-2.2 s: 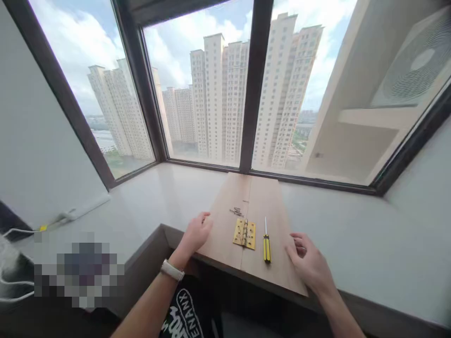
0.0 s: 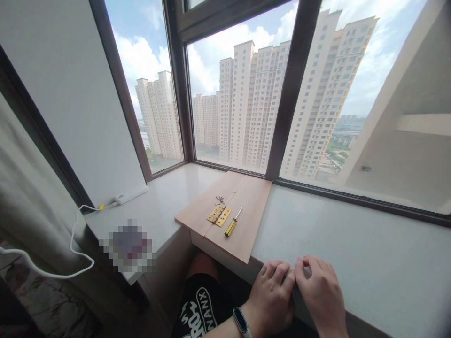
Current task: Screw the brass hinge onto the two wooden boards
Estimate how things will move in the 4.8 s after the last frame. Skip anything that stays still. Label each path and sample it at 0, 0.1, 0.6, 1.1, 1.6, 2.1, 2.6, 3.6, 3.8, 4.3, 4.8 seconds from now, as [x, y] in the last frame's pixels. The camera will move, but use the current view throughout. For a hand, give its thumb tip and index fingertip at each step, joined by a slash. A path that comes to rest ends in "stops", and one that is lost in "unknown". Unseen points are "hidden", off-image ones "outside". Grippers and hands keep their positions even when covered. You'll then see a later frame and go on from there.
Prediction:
left hand: [297, 301]/[300, 273] [298, 300]/[300, 274] [296, 300]/[301, 273] [297, 300]/[302, 272] [297, 300]/[300, 272] [296, 299]/[300, 271] [296, 299]/[300, 272] [293, 298]/[300, 271] [274, 271]/[282, 255] [201, 197]/[199, 194] [198, 201]/[199, 203]
right hand: [299, 263]/[301, 265] [299, 263]/[301, 265] [299, 263]/[301, 265] [299, 262]/[301, 265] [299, 262]/[301, 265] [299, 263]/[301, 264] [299, 263]/[301, 264] [298, 262]/[301, 264] [297, 259]/[302, 260] [243, 253]/[248, 234] [237, 256]/[241, 238]

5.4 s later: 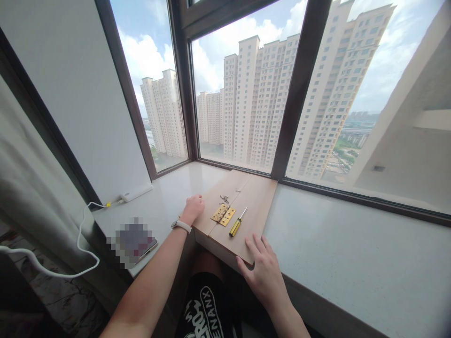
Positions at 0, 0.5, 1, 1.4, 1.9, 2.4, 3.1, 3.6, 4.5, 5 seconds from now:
light wooden board: [217, 198] [217, 198] [218, 199] [226, 203] [252, 215] [284, 229] stops
light wooden board: [247, 213] [248, 213] [250, 215] [259, 217] [292, 230] [344, 254] stops
brass hinge: [223, 214] [223, 214] [225, 216] [235, 222] [265, 236] [311, 258] stops
yellow and black screwdriver: [237, 223] [237, 223] [241, 224] [251, 232] [288, 249] [347, 278] [351, 279] [351, 279] [351, 279] [354, 268]
left hand: [202, 200]/[202, 198] [202, 201]/[203, 198] [203, 202]/[204, 199] [208, 209]/[210, 204] [232, 220]/[233, 215] [264, 240]/[263, 231] [278, 252]/[272, 236] [277, 246]/[271, 230] [280, 232]/[278, 224] [295, 231]/[295, 237]
right hand: [242, 256]/[246, 238] [241, 257]/[246, 239] [245, 259]/[250, 240] [257, 267]/[264, 248] [301, 294]/[306, 269] outside/[375, 307] outside/[385, 311] [399, 333]/[393, 303] [379, 276]/[378, 274] [357, 276]/[360, 289]

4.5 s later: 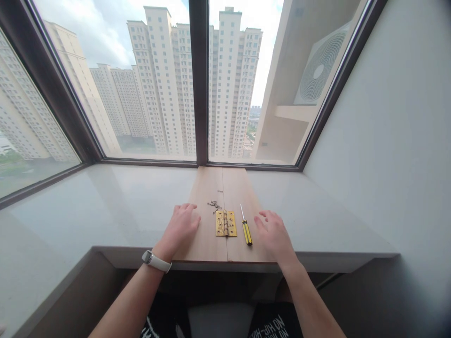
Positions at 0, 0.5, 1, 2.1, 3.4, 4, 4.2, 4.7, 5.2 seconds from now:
yellow and black screwdriver: [245, 227] [246, 219] [258, 212] [233, 226] [232, 226] [233, 225] [232, 226] [233, 226] [254, 214]
left hand: [199, 215]/[198, 207] [211, 208]/[212, 213] [214, 220]/[216, 225] [215, 222]/[219, 224] [215, 223]/[219, 225] [217, 223]/[221, 224] [217, 223]/[221, 221] [217, 224]/[220, 225] [217, 203]/[220, 205]
right hand: [257, 217]/[258, 216] [248, 223]/[250, 230] [248, 214]/[251, 223] [235, 224]/[232, 220] [236, 225]/[231, 220] [235, 226]/[232, 221] [235, 225]/[231, 221] [234, 225]/[232, 220] [249, 218]/[251, 221]

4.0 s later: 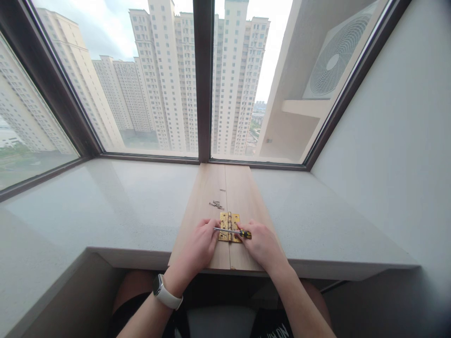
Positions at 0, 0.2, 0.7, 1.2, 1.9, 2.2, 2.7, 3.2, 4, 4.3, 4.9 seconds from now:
yellow and black screwdriver: [237, 232] [236, 232] [237, 232] [262, 221] [260, 228] [259, 222] [250, 206] [239, 203] [229, 195] stops
left hand: [219, 230]/[224, 231] [220, 230]/[224, 227] [219, 231]/[223, 232] [220, 208]/[223, 210] [224, 213]/[227, 214] [225, 214]/[228, 216] [225, 214]/[227, 214] [224, 214]/[227, 215] [226, 214]/[227, 215] [226, 213]/[226, 215] [226, 232]/[224, 215]
right hand: [239, 233]/[236, 227] [239, 232]/[235, 227] [239, 232]/[236, 225] [257, 226]/[258, 228] [259, 232]/[257, 232] [262, 225]/[257, 219] [256, 204]/[249, 205] [246, 200]/[239, 205] [226, 191]/[228, 191] [223, 190]/[225, 188] [222, 187]/[230, 190]

